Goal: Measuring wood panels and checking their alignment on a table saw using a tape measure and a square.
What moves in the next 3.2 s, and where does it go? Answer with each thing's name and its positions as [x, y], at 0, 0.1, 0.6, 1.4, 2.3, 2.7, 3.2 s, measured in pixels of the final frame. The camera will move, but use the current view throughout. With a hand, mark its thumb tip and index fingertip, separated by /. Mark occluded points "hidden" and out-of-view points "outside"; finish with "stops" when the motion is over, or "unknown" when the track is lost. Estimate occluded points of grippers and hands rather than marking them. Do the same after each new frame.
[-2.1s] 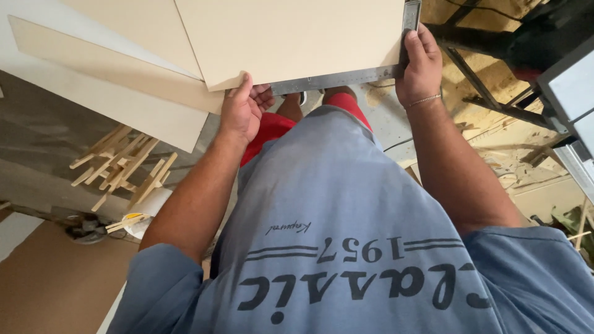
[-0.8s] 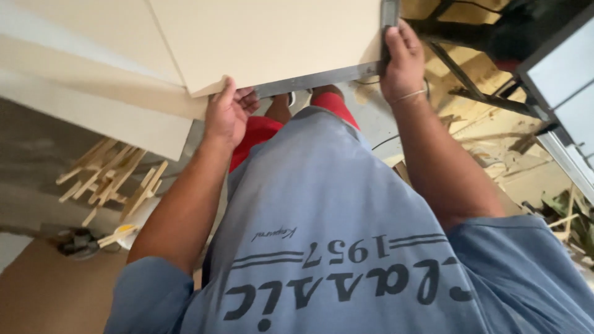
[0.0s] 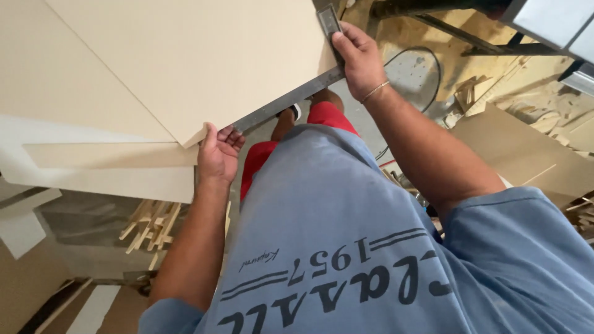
large beige wood panel: [209, 51] [207, 55] [212, 89] [212, 90] [160, 59] [151, 99] [151, 99]
metal try square: [311, 87] [311, 88] [312, 89] [310, 89] [327, 94] [345, 25] [354, 79]
left hand: [207, 123]/[228, 126] [208, 123]/[228, 127] [210, 125]/[228, 126] [210, 125]/[228, 126] [252, 146]/[270, 145] [273, 131]/[277, 116] [262, 116]/[267, 115]
right hand: [334, 36]/[327, 28] [335, 36]/[327, 29] [335, 38]/[328, 32] [337, 37]/[328, 29] [333, 42]/[335, 30] outside [391, 46]/[386, 59]

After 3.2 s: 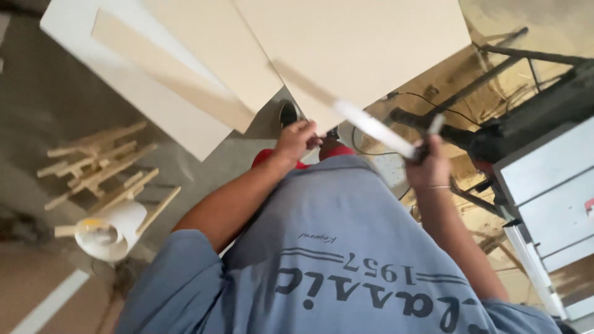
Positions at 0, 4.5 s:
large beige wood panel: [353, 42] [367, 69]
metal try square: [394, 141] [337, 129]
left hand: [315, 123]/[316, 125] [305, 37]/[292, 15]
right hand: [433, 134]/[426, 141] [370, 138]/[373, 138]

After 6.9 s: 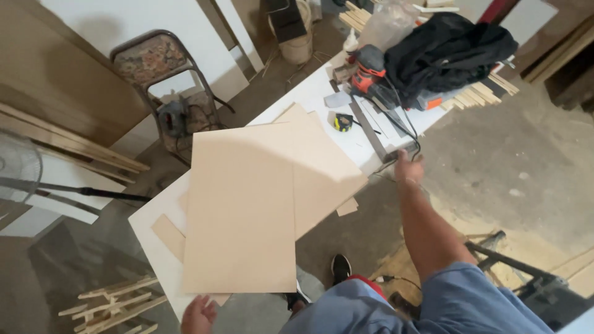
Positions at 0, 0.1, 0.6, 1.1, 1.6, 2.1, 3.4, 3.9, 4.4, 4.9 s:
yellow and black tape measure: [343, 122] [343, 122] [335, 128] [358, 216] outside outside outside outside outside outside
left hand: [201, 296]/[204, 295] [218, 298]/[223, 300] [254, 313]/[253, 310] [266, 293]/[268, 289] outside outside outside outside outside outside
right hand: [403, 149]/[421, 153] [387, 144]/[405, 139] [338, 127]/[335, 110] [351, 230]/[356, 214] outside outside outside outside unknown

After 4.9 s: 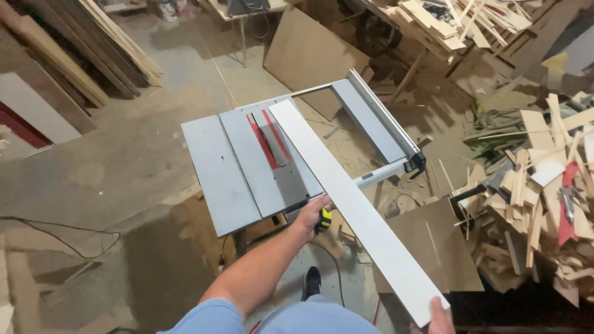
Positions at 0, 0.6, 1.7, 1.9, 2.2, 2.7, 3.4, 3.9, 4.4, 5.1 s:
yellow and black tape measure: [323, 219] [318, 172] [282, 105] [279, 105] [275, 114] [277, 118] [289, 142] [289, 140] [286, 141] [282, 143]
long white board strip: [351, 202] [319, 171] [278, 92] [276, 93] [276, 98] [279, 102] [294, 121] [300, 128] [285, 115] [284, 115]
left hand: [329, 196]/[334, 197] [319, 152]/[317, 158] [292, 84]/[306, 97] [288, 84]/[304, 97] [281, 94]/[295, 105] [281, 98]/[290, 108] [292, 119]/[293, 123] [287, 121]/[281, 117] [273, 106]/[279, 108] [270, 113]/[284, 126]
right hand: [431, 289]/[424, 285] [399, 218]/[396, 212] [301, 90]/[311, 78] [295, 91]/[306, 79] [292, 96]/[301, 84] [294, 102]/[303, 93] [328, 135]/[334, 119] [337, 123]/[342, 118] [313, 105]/[316, 106] [312, 110]/[316, 109]

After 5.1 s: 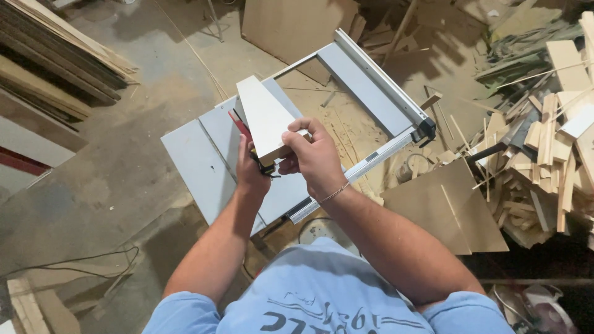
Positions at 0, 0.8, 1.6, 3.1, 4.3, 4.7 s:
yellow and black tape measure: [264, 163] [309, 221] [270, 264] [253, 266] [292, 221] [265, 221]
long white board strip: [265, 116] [283, 138] [277, 134] [267, 132] stops
left hand: [241, 133]/[262, 143] [314, 204]/[312, 211] [271, 245]/[271, 249] [253, 246]/[253, 250] [291, 193]/[286, 188] [274, 216]/[272, 213]
right hand: [284, 136]/[290, 130] [340, 221]/[338, 201] [304, 215]/[312, 184] [277, 173]/[288, 148] [290, 210]/[290, 208] [388, 133]/[391, 137]

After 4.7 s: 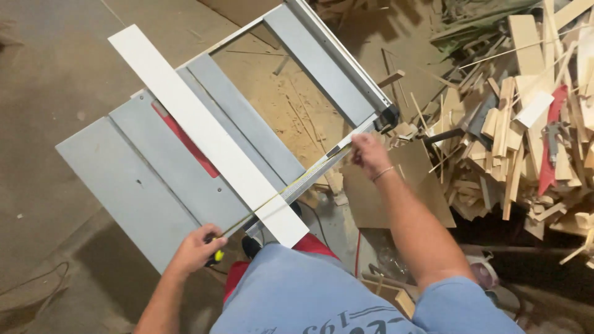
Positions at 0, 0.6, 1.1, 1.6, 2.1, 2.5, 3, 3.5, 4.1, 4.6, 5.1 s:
yellow and black tape measure: [214, 254] [220, 234] [220, 237] [218, 237] [223, 237] stops
left hand: [225, 243]/[222, 237] [221, 223]/[218, 224] [227, 219]/[221, 222] stops
right hand: [349, 135]/[353, 140] [381, 113]/[381, 111] [405, 111]/[393, 119] [410, 111]/[405, 120] [374, 106]/[379, 101] [375, 107]/[378, 102] [376, 106]/[379, 103] [379, 99]/[383, 97] [395, 112]/[396, 117] [373, 109]/[380, 102] [373, 107]/[379, 102]

